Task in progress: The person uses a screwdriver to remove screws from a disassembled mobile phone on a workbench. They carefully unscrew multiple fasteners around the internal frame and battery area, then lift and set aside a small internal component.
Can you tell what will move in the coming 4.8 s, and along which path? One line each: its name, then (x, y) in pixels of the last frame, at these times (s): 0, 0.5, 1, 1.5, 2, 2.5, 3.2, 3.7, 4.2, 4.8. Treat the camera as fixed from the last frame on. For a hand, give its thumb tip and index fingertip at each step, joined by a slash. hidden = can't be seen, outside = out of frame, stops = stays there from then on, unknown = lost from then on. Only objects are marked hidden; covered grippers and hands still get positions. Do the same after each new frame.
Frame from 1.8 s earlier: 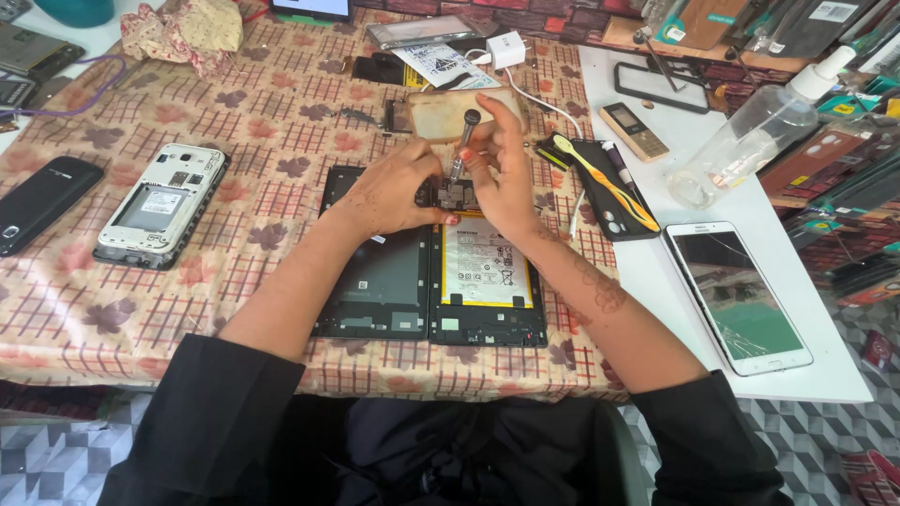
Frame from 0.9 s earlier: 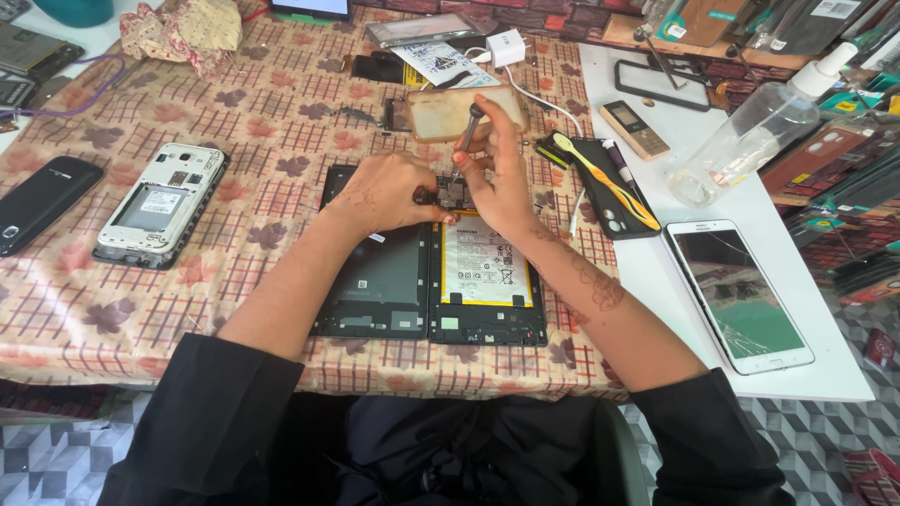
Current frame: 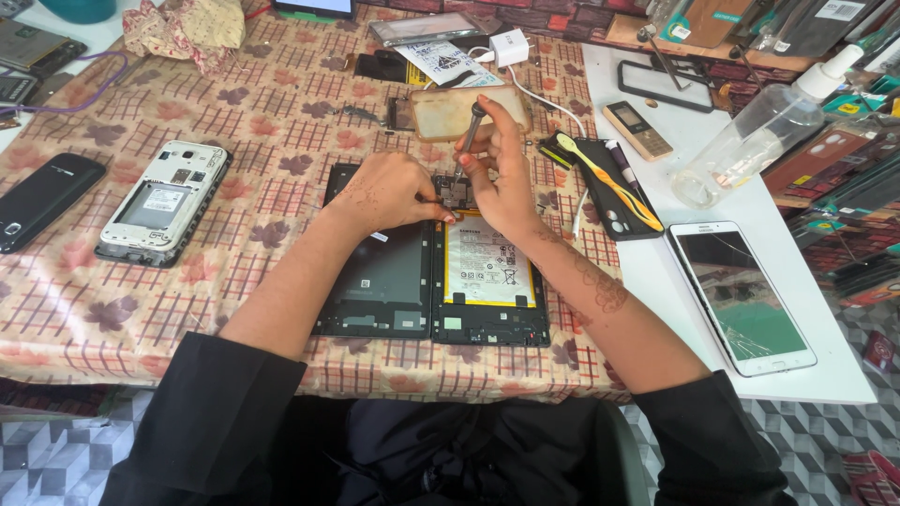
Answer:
silver precision screwdriver: (467, 142) (468, 143) (471, 148) (479, 143) (498, 134) (489, 140) stops
left hand: (450, 224)/(424, 210) (448, 225)/(428, 209) (448, 223)/(433, 205) (442, 197)/(441, 191) (422, 185)/(421, 180) (415, 187)/(418, 183) (414, 189)/(417, 185) (417, 188)/(416, 185) (419, 183)/(421, 173) (434, 204)/(429, 181)
right hand: (459, 157)/(482, 98) (462, 152)/(484, 95) (470, 156)/(482, 103) (476, 146)/(504, 93) (498, 139)/(515, 89) (490, 145)/(504, 89) (474, 140)/(493, 92) (469, 146)/(497, 90) (473, 147)/(495, 89) (479, 141)/(506, 87)

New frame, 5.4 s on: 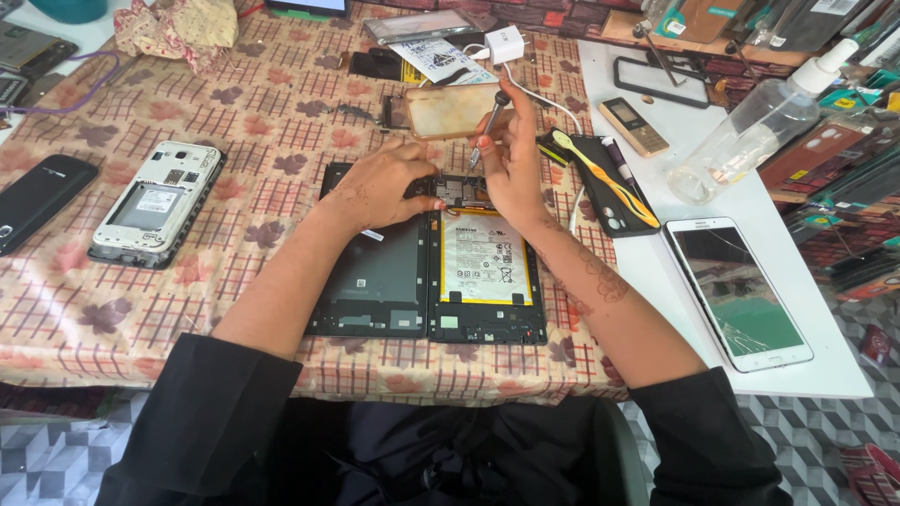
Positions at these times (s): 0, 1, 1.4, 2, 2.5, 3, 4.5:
left hand: (441, 209)/(434, 173) (443, 213)/(435, 175) (443, 216)/(435, 175) (445, 221)/(437, 174) (445, 221)/(437, 174) (445, 221)/(437, 174) (446, 215)/(449, 187)
right hand: (476, 138)/(503, 85) (471, 138)/(496, 87) (472, 141)/(491, 89) (475, 139)/(489, 91) (471, 143)/(488, 98) (469, 141)/(484, 95) (477, 138)/(497, 87)

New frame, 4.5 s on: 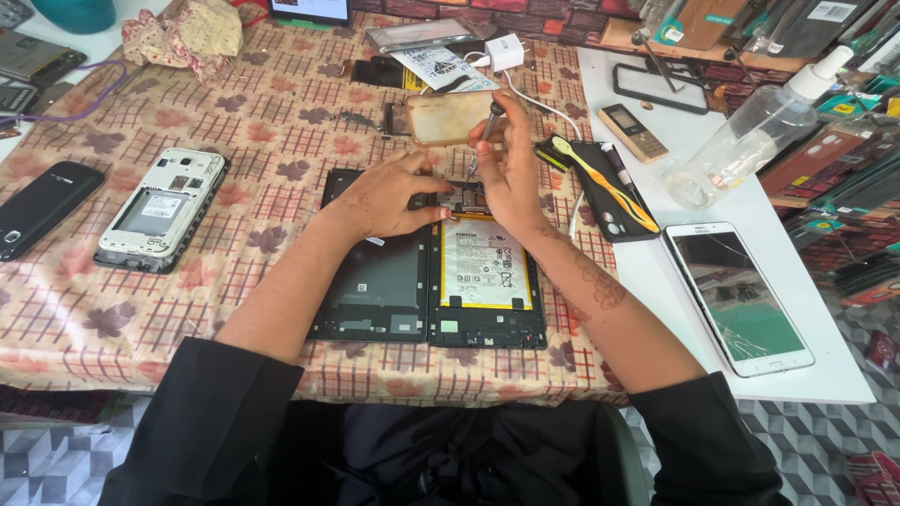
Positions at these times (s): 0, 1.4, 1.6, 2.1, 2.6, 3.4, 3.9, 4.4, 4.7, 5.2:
right hand: (476, 144)/(496, 93) (466, 144)/(483, 100) (468, 143)/(484, 101) (465, 147)/(483, 100) (461, 150)/(481, 101) (468, 146)/(488, 97) (471, 145)/(488, 97) (468, 146)/(490, 96) (465, 150)/(485, 99) (460, 151)/(479, 102)

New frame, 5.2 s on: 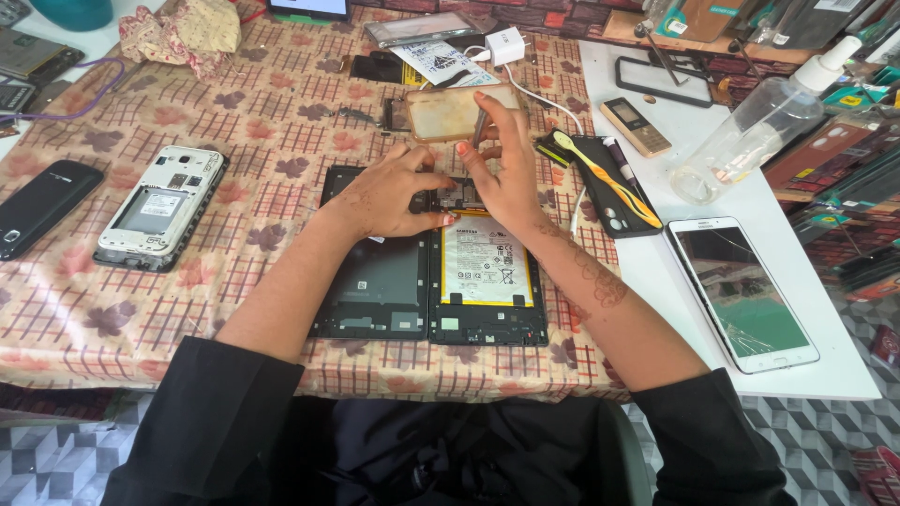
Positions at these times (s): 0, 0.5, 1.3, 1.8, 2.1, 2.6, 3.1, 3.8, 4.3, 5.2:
left hand: (448, 227)/(449, 190) (448, 228)/(450, 189) (450, 226)/(449, 191) (445, 218)/(449, 189) (444, 220)/(448, 190) (447, 211)/(449, 190) (433, 194)/(438, 183) (433, 195)/(436, 185) (432, 195)/(436, 186) (442, 201)/(441, 191)
right hand: (461, 148)/(479, 97) (463, 146)/(481, 97) (483, 140)/(495, 90) (471, 137)/(488, 91) (468, 144)/(484, 94) (476, 145)/(497, 94) (480, 141)/(503, 92) (478, 144)/(500, 93) (477, 141)/(501, 92) (473, 148)/(506, 96)

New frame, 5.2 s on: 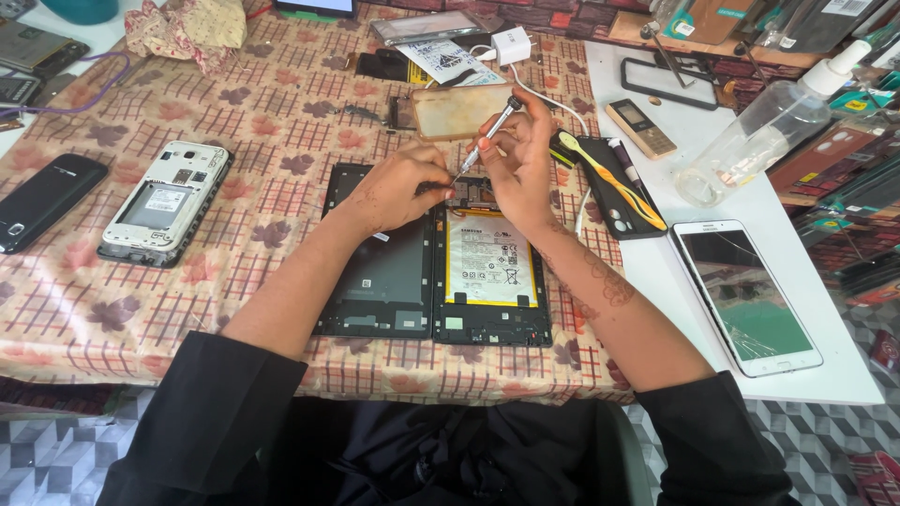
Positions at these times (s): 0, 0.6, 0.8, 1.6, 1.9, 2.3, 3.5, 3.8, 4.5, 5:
silver precision screwdriver: (485, 139) (498, 130) (505, 129) (501, 131) (500, 131) (499, 131) (498, 132) (497, 134) (504, 138) (508, 142)
left hand: (448, 198)/(447, 188) (438, 187)/(442, 181) (444, 188)/(449, 179) (442, 190)/(446, 190) (447, 200)/(445, 190) (440, 190)/(442, 186) (404, 191)/(410, 182) (414, 192)/(416, 185) (438, 211)/(433, 178) (443, 223)/(439, 173)
right hand: (480, 145)/(514, 92) (493, 131)/(526, 88) (496, 129)/(530, 86) (495, 127)/(528, 86) (495, 128)/(527, 87) (493, 129)/(526, 87) (488, 133)/(518, 88) (490, 132)/(520, 88) (504, 134)/(533, 89) (510, 136)/(542, 98)

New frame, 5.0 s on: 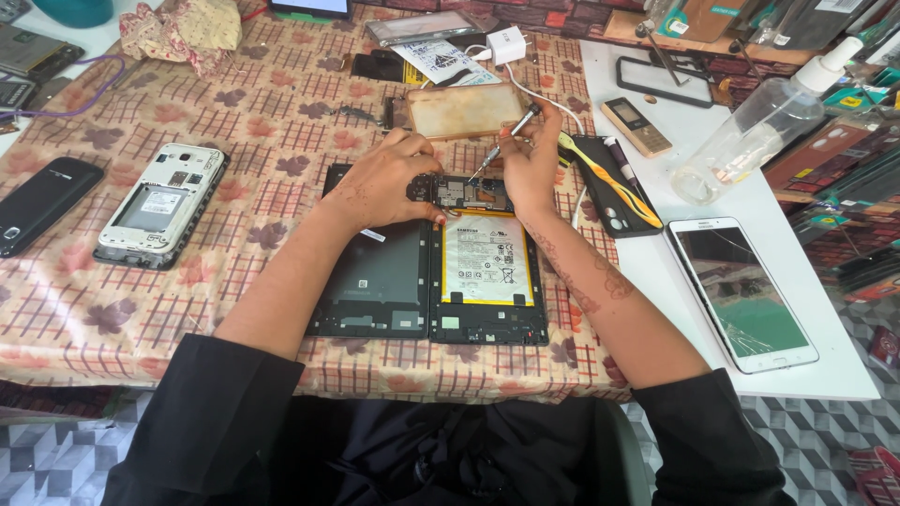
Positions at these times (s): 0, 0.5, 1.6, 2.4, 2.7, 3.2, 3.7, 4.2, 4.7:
silver precision screwdriver: (503, 143) (503, 146) (509, 140) (508, 140) (507, 143) (482, 142) (488, 149) (503, 139) (507, 134)
small metal shield plate: (456, 190) (456, 190) (456, 190) (455, 186) (448, 176) (410, 156) hidden hidden hidden
left hand: (439, 224)/(435, 174) (438, 224)/(434, 175) (436, 213)/(440, 172) (439, 180)/(437, 173) (429, 160)/(428, 156) (403, 124)/(406, 137) (429, 145)/(414, 150) (450, 221)/(438, 175) (454, 222)/(438, 178)
right hand: (505, 137)/(537, 99) (501, 136)/(532, 107) (509, 132)/(540, 104) (506, 134)/(537, 104) (508, 135)/(537, 105) (478, 140)/(507, 103) (491, 137)/(523, 120) (499, 131)/(533, 116) (501, 125)/(535, 102)

